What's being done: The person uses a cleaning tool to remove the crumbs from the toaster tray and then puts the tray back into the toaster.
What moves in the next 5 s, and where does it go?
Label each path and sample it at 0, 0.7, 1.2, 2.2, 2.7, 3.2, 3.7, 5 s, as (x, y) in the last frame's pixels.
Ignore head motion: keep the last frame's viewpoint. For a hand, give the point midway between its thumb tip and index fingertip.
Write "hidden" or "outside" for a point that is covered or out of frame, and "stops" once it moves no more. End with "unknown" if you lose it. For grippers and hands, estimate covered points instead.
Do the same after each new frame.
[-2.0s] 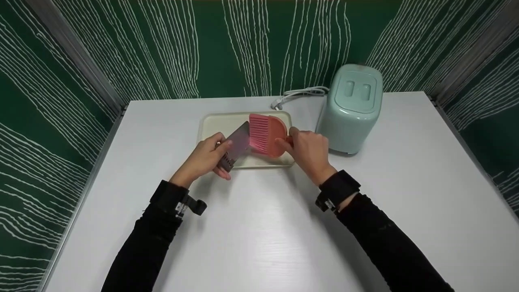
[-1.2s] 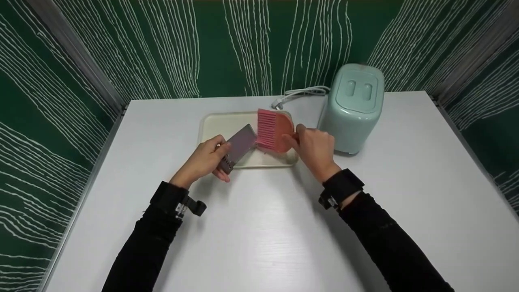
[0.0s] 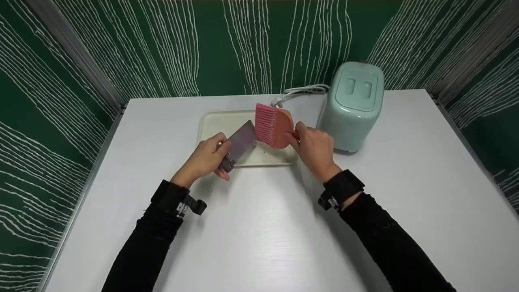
gray metal crumb tray: (238, 145) (237, 136) (240, 132) (245, 133) (245, 134) (242, 133) (241, 133) (233, 138)
pink and orange hand brush: (274, 127) (273, 136) (257, 165) (262, 155) (267, 149) (266, 149) (271, 148) (261, 138)
right hand: (302, 134) (302, 146) (289, 167) (292, 161) (297, 157) (297, 157) (301, 157) (291, 150)

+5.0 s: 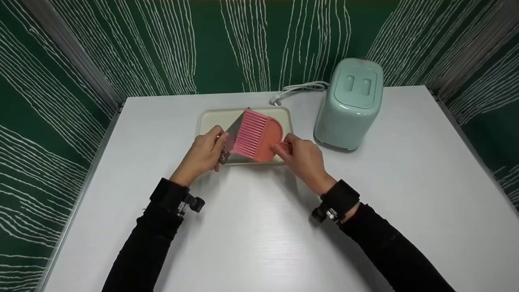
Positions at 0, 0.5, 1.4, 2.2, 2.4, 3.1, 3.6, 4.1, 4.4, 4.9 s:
gray metal crumb tray: (231, 136) (238, 129) (248, 130) (247, 132) (247, 133) (248, 131) (248, 131) (247, 131) (250, 134) (250, 135)
pink and orange hand brush: (259, 136) (255, 164) (249, 171) (249, 172) (248, 175) (252, 170) (248, 171) (251, 170) (248, 175) (255, 164)
right hand: (290, 148) (289, 165) (282, 170) (283, 172) (282, 173) (285, 170) (280, 172) (284, 171) (280, 174) (288, 166)

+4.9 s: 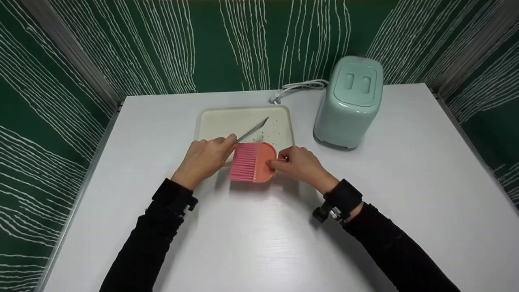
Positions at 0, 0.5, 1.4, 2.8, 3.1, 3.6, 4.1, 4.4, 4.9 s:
gray metal crumb tray: (249, 133) (248, 132) (248, 132) (244, 128) (242, 129) (249, 135) (255, 139) (258, 139) (266, 140)
pink and orange hand brush: (255, 162) (266, 150) (284, 138) (344, 163) (371, 167) (403, 141) (406, 138) stops
left hand: (243, 144) (243, 143) (240, 142) (239, 138) (237, 138) (245, 141) (251, 145) (255, 145) (262, 146)
right hand: (288, 164) (297, 157) (312, 149) (374, 170) (402, 175) (424, 161) (425, 152) (419, 154) (423, 152)

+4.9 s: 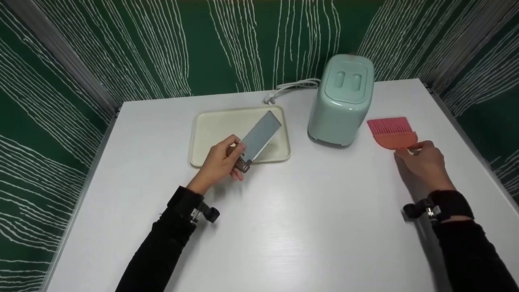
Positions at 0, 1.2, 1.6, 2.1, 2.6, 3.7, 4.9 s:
gray metal crumb tray: (259, 140) (282, 153) (295, 161) (309, 166) (314, 166) (322, 164) (327, 158)
pink and orange hand brush: (393, 134) (406, 133) stops
left hand: (256, 147) (282, 164) (295, 171) (309, 176) (314, 178) (325, 178) (336, 165)
right hand: (417, 148) (377, 101) (363, 96) (357, 95) unknown

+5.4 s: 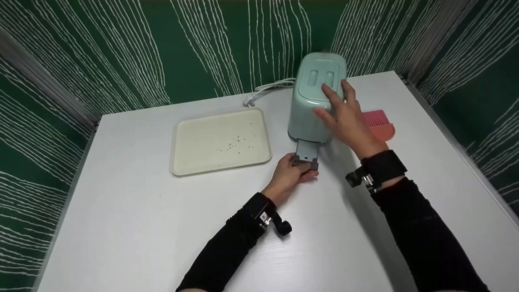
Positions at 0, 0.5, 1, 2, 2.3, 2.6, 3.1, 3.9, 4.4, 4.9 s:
gray metal crumb tray: (307, 152) (308, 152) (307, 151) (308, 147) (308, 146) (309, 145) stops
left hand: (317, 159) (316, 160) (314, 158) (313, 150) (313, 148) (313, 148) (313, 146) (316, 143) stops

